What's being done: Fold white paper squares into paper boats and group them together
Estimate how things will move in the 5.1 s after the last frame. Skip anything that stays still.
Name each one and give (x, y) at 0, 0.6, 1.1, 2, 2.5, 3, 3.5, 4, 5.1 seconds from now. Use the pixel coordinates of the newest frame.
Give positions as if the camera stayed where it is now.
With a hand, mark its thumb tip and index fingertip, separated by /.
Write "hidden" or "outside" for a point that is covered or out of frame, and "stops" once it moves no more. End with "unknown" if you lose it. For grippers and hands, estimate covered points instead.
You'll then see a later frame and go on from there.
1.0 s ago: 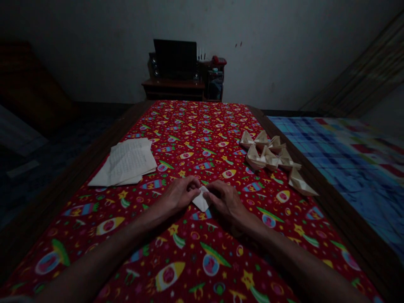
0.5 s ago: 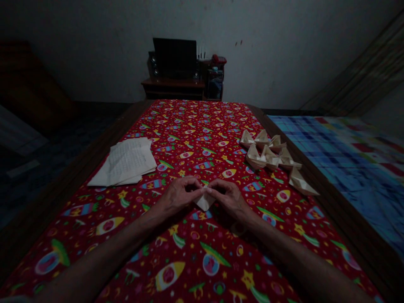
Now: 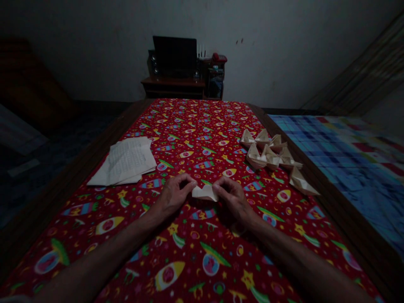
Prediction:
white paper boat: (205, 194) (204, 185) (207, 179) (204, 186) (202, 190) (204, 189) (202, 187) stops
left hand: (197, 184)/(196, 189) (186, 178)/(185, 182) (194, 195)/(212, 183) (199, 204)/(208, 189) (187, 206)/(196, 192) (186, 206)/(196, 193) (196, 192)/(202, 184) (196, 189)/(200, 183) (199, 193)/(198, 171)
right hand: (213, 187)/(216, 193) (225, 181)/(225, 187) (223, 185)/(222, 188) (218, 201)/(205, 190) (229, 212)/(214, 195) (226, 211)/(213, 195) (209, 193)/(211, 193) (211, 190)/(210, 191) (208, 193)/(209, 192)

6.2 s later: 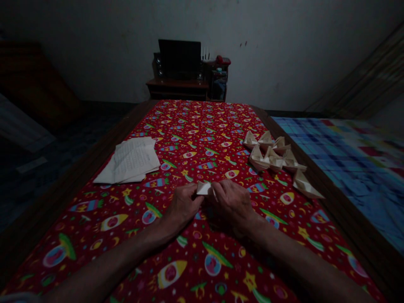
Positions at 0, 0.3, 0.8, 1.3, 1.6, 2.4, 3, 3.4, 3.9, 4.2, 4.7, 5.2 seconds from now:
white paper boat: (204, 189) (207, 186) (202, 189) (209, 185) (207, 187) (208, 194) (207, 196) (207, 192) (206, 191) (207, 191) (207, 193) (212, 194)
left hand: (200, 196)/(205, 198) (204, 195)/(206, 200) (198, 189)/(197, 200) (194, 186)/(195, 196) (192, 185)/(195, 191) (201, 192)/(205, 187) (201, 192)/(203, 186) (202, 191)/(201, 181) (204, 195)/(202, 181) (204, 198)/(200, 180) (204, 198)/(201, 184) (205, 200)/(200, 180)
right hand: (212, 190)/(215, 193) (215, 192)/(217, 197) (216, 191)/(212, 187) (225, 185)/(225, 178) (223, 190)/(223, 191) (220, 198)/(222, 200) (216, 201)/(214, 203) (219, 201)/(216, 204) (216, 202)/(217, 209) (216, 202)/(217, 209) (215, 201)/(213, 203) (215, 203)/(215, 213)

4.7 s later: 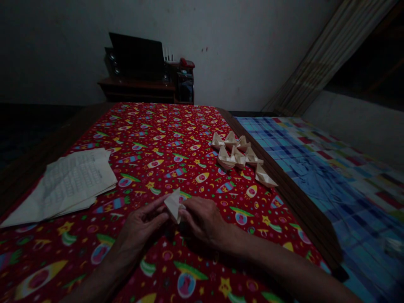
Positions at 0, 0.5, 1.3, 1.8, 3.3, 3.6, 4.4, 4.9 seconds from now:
white paper boat: (174, 205) (179, 205) (236, 181) (262, 170) (261, 172) (260, 172) (267, 177) (267, 177)
left hand: (171, 212)/(170, 195) (172, 213)/(168, 190) (170, 213)/(176, 197) (172, 215)/(179, 201) (173, 215)/(181, 206) (174, 217)/(182, 206) (145, 200)/(154, 188) (111, 184)/(108, 177)
right hand: (183, 213)/(182, 214) (184, 214)/(186, 225) unknown

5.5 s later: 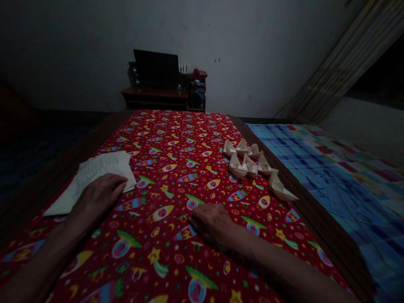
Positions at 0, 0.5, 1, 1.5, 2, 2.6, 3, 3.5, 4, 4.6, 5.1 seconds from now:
white paper sheet: (98, 174) (98, 174) (98, 178) (98, 177) (98, 176) (103, 175) (103, 175) (103, 175) (172, 201) (188, 202) (187, 198)
left hand: (128, 184)/(127, 183) (134, 182)/(129, 183) (131, 181)/(128, 184) (130, 181)/(124, 190) (128, 181)/(125, 183) (133, 183)/(123, 188) (126, 181)/(126, 185) (121, 179)/(121, 182) (189, 222)/(193, 223) (169, 228)/(187, 209) (177, 222)/(185, 212)
right hand: (194, 221)/(198, 224) (196, 221)/(199, 225) (196, 222)/(199, 225) (195, 220)/(198, 224) (194, 221)/(198, 224) (194, 221)/(198, 224) (194, 221)/(198, 224) (195, 221)/(199, 224) (194, 222)/(186, 204) (212, 207)/(197, 208) (216, 211)/(207, 211)

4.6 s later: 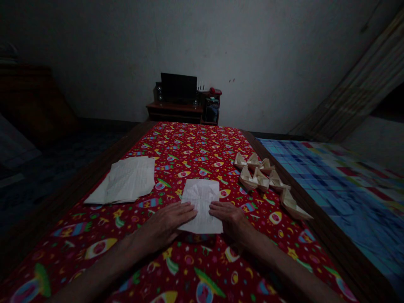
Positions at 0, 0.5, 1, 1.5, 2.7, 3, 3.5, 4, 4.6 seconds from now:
white paper sheet: (201, 205) (201, 201) (200, 196) (203, 195) (201, 196) (201, 197) (202, 195) stops
left hand: (181, 229)/(198, 214) (189, 224)/(196, 216) (189, 196)/(182, 205) (193, 196)/(197, 184) (201, 220)/(205, 201) (184, 221)/(191, 202) (189, 210)/(192, 199) (184, 204)/(191, 196) (187, 194)/(183, 174)
right hand: (222, 216)/(207, 215) (225, 220)/(217, 218) (218, 197)/(220, 203) (217, 196)/(219, 201) (213, 228)/(209, 205) (215, 224)/(213, 206) (201, 211)/(195, 206) (202, 212)/(191, 197) (208, 188)/(205, 193)

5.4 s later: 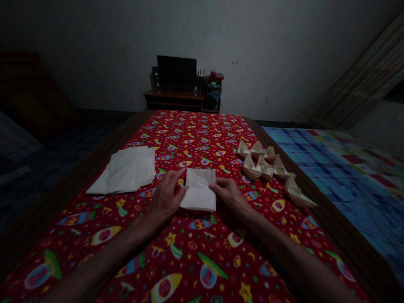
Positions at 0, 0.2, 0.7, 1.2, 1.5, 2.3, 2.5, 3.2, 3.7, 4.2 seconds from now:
left hand: (187, 186)/(188, 170) (199, 219)/(208, 195) (190, 204)/(200, 201) (192, 191)/(188, 179) (190, 186)/(187, 170) (205, 204)/(211, 191) (205, 205)/(211, 190) (202, 204)/(204, 188) (193, 196)/(195, 182) (191, 195)/(195, 181)
right hand: (210, 185)/(209, 190) (209, 186)/(206, 185) (213, 214)/(207, 199) (214, 190)/(214, 195) (214, 189)/(216, 195) (215, 188)/(217, 195) (214, 187)/(217, 192) (207, 205)/(203, 194) (215, 190)/(216, 184) (209, 191)/(210, 190)

